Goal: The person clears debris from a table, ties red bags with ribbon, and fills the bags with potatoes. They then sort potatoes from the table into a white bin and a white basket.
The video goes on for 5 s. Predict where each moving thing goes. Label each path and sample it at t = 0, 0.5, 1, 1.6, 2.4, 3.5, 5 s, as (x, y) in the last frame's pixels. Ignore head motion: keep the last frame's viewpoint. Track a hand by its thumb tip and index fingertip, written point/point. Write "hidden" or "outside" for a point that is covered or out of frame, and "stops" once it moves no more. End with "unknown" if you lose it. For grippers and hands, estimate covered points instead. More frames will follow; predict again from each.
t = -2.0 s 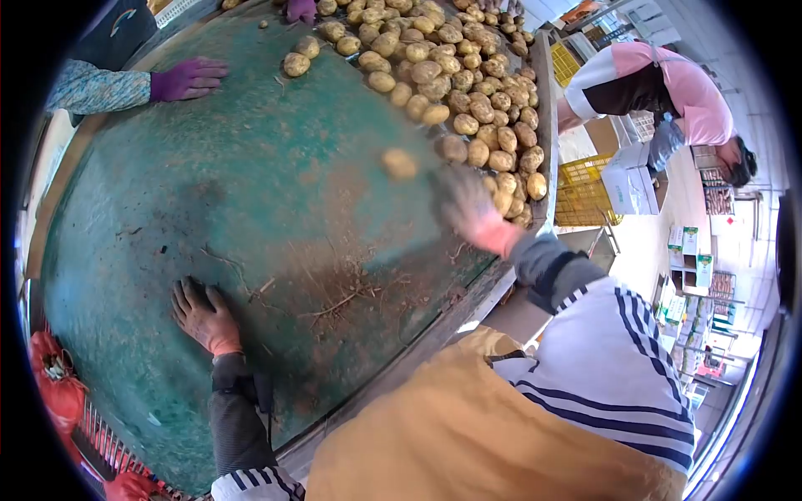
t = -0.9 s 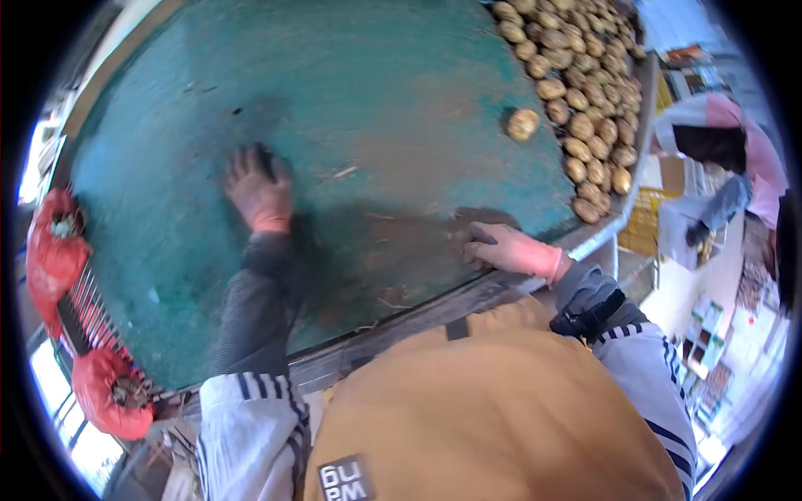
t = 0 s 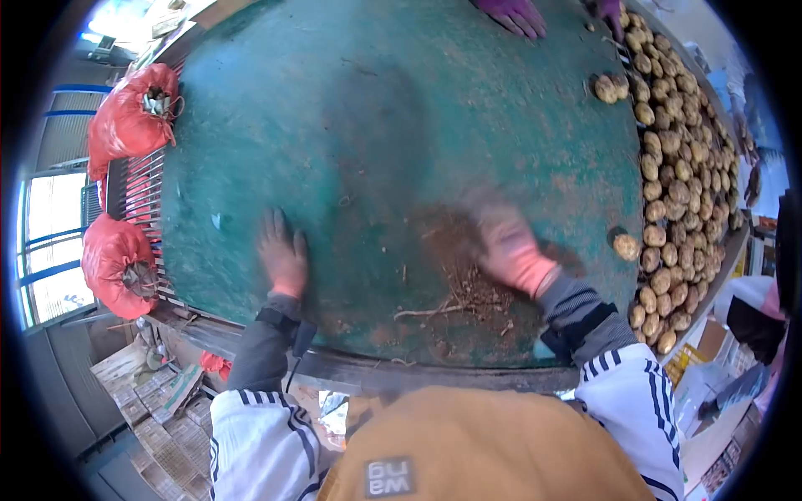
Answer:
pile of dirt and twigs: (464, 278) (466, 265) (466, 265) (473, 280) (454, 229) (421, 264) hidden
left hand: (299, 234)/(277, 210) (299, 236)/(274, 211) (299, 235)/(274, 211) (298, 232)/(276, 212) (299, 231)/(277, 212) (298, 233)/(276, 213) (247, 411)/(257, 399)
right hand: (470, 239)/(469, 202) (386, 213)/(370, 177) (354, 147)/(326, 127) (415, 229)/(388, 201) (400, 291)/(374, 265) (467, 309)/(477, 241) (277, 424)/(269, 409)

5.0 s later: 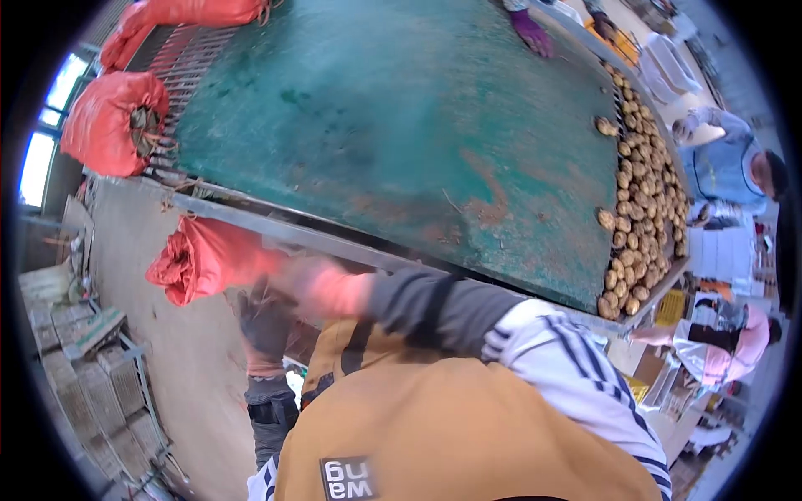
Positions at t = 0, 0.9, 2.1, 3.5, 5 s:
left hand: (241, 295)/(266, 276) (323, 204)/(320, 201) (173, 200)/(175, 204) (301, 200)/(295, 184) (195, 174)/(192, 163)
right hand: (289, 311)/(282, 289) (431, 207)/(431, 173) (312, 230)/(308, 204) (441, 155)/(435, 141) (140, 132)/(133, 136)

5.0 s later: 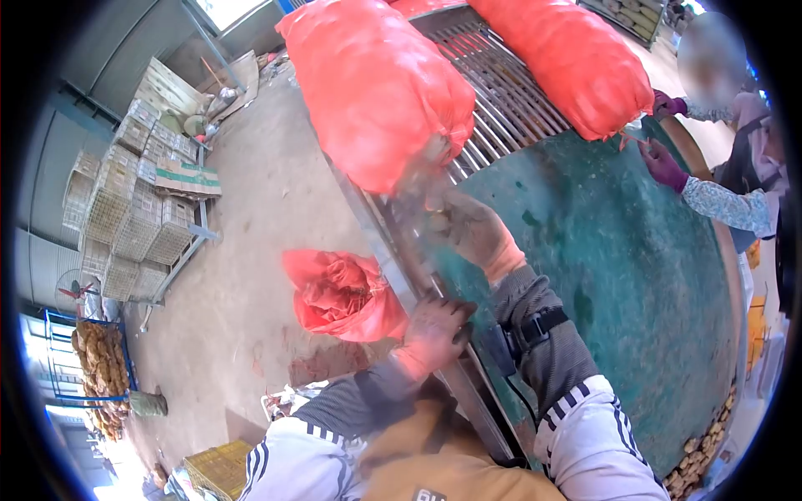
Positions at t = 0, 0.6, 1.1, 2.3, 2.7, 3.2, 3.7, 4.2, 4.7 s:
red potato sack: (376, 90) (378, 82) (390, 84) (489, 192) (592, 363) (614, 411) (572, 357) (596, 319) (578, 324)
red tie string: (426, 200) (425, 185) (457, 194) (574, 375) (628, 479) (622, 493) hidden hidden hidden
left hand: (466, 325)/(469, 304) (436, 190)/(437, 189) (470, 210)/(480, 213) (571, 382)/(574, 398) (631, 474)/(629, 485) outside (496, 320)/(484, 280) (634, 250)/(644, 232) (429, 216)/(455, 210)
right hand: (447, 211)/(429, 195) (451, 250)/(446, 246) (489, 274)/(487, 275) (577, 472)/(575, 465) outside outside outside/(641, 487) (641, 472)/(658, 465) (659, 458)/(666, 446)

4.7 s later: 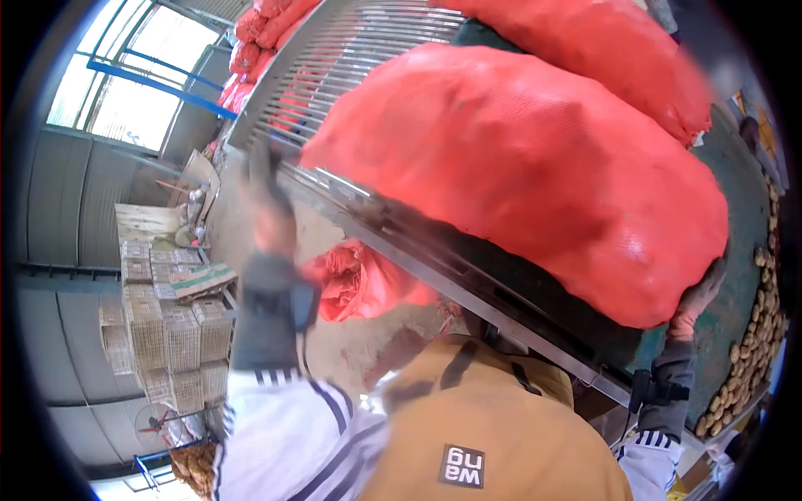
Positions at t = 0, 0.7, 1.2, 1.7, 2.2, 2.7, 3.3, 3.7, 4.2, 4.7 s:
red potato sack: (526, 175) (563, 180) stops
red potato sack: (601, 53) (601, 53) (601, 53) (601, 53) (601, 53) (601, 53) (601, 53) (601, 53) (601, 53) (649, 63)
knife with wooden handle: hidden hidden hidden (775, 297) (754, 315) (761, 228) (715, 143) (710, 132) (696, 134) (691, 156)
red tie string: (756, 124) (756, 124) (756, 124) (756, 124) (706, 127) (671, 132) (697, 155) (699, 157) (701, 160) (711, 214)
left hand: (268, 149)/(290, 138) (339, 181)/(336, 181) (293, 212)/(287, 197) (741, 352)/(758, 344) (741, 213)/(744, 219) (674, 138)/(675, 143) (690, 183)/(682, 183) (689, 193)/(681, 192) (695, 194)/(688, 195) (690, 284)/(686, 283)
right hand: (717, 264)/(719, 249) (715, 350)/(722, 328) (745, 372)/(748, 351) (771, 302)/(765, 286) (758, 311)/(752, 301) (763, 237)/(758, 225) (705, 145)/(698, 137) (697, 143)/(691, 132) (691, 149)/(687, 138) (689, 172)/(687, 168)

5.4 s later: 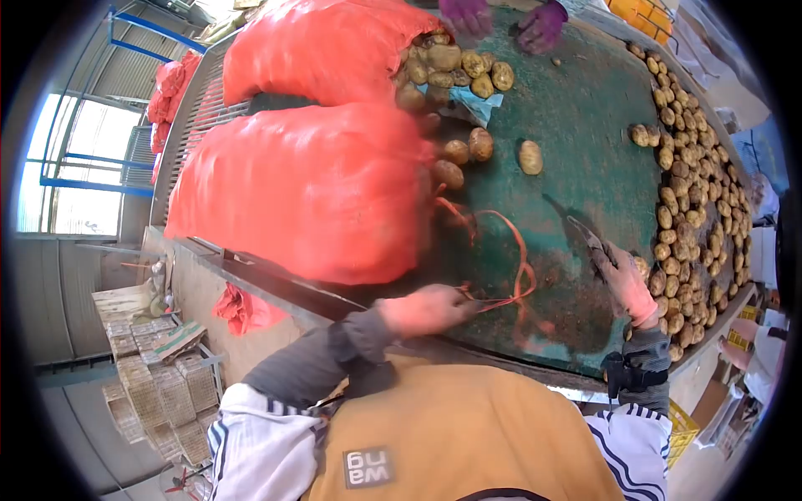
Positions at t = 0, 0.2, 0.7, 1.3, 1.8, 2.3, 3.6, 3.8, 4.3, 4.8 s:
knife with wooden handle: (593, 243) (569, 224) (496, 189) (468, 168) (456, 242) (465, 245) hidden hidden (497, 319) (179, 365)
red tie string: (516, 269) (504, 275) (522, 300) (486, 317) (489, 337) (494, 340) (358, 386) (291, 417) (235, 401) (207, 390)
red tie string: (455, 213) (455, 213) (445, 209) (467, 226) (471, 265) (493, 316) (379, 315) (277, 354) (237, 366) (214, 372)
maroon and white plastic wrapper: hidden hidden hidden hidden (417, 203) (417, 203) (465, 301) (461, 325) (420, 352) (205, 377)
left hand: (476, 307)/(471, 307) (457, 273)/(462, 253) (464, 237)/(461, 234) (473, 249)/(470, 250) (473, 285)/(476, 287) (475, 299)/(475, 296) (359, 364)/(369, 362) (223, 379)/(237, 363) (223, 360)/(232, 344) (232, 392)/(231, 381)
right hand: (596, 254)/(592, 251) (575, 247)/(572, 233) (502, 197)/(490, 182) (452, 203)/(446, 198) (457, 257)/(460, 250) (463, 270)/(460, 260) (492, 310)/(490, 293) (512, 320)/(509, 307) (501, 375)/(496, 326) (189, 376)/(186, 370)

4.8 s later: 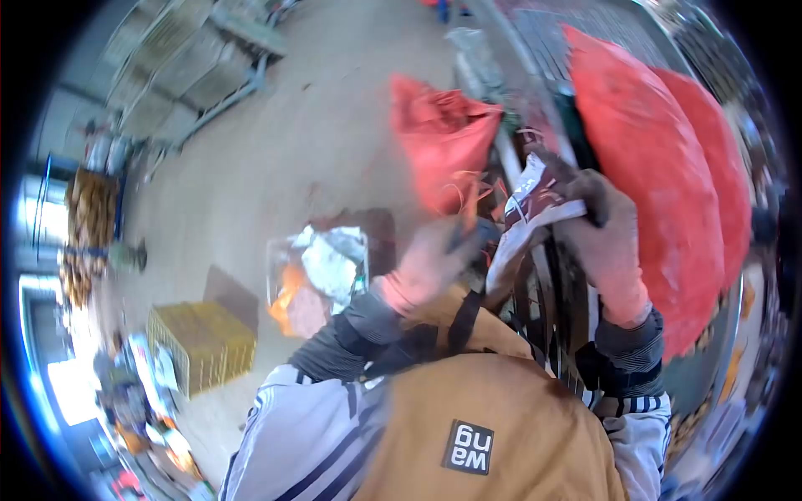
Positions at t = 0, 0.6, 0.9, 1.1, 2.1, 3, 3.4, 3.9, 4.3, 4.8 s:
red potato sack: (645, 188) (645, 188) (645, 188) (645, 188) (645, 188) (670, 273) (671, 271) (670, 268) (674, 325) (670, 273)
knife with wooden handle: (564, 175) (482, 100) (434, 109) hidden hidden hidden hidden hidden hidden hidden
red tie string: (469, 207) (322, 169) (226, 183) hidden hidden hidden hidden hidden hidden hidden
red tie string: (481, 194) (327, 172) (228, 179) hidden hidden hidden hidden hidden hidden hidden
maroon and white plastic wrapper: (529, 219) (446, 156) (408, 167) (355, 173) hidden hidden hidden hidden hidden hidden
potato: hidden hidden hidden hidden hidden hidden (616, 422) (569, 484) hidden hidden
left hand: (472, 246)/(472, 227) (310, 156)/(317, 153) (307, 172)/(303, 133) (355, 225)/(347, 198) (382, 174)/(367, 155) (641, 347)/(655, 345) (640, 346)/(655, 344) (631, 351)/(647, 347) (626, 353)/(645, 355) (629, 352)/(642, 347)
right hand: (563, 212)/(564, 198) (486, 133)/(483, 124) (442, 138)/(437, 129) (385, 171)/(384, 163) (526, 53)/(549, 34) (590, 413)/(615, 404) (610, 422)/(621, 418) (570, 486)/(569, 479) outside outside/(553, 500)

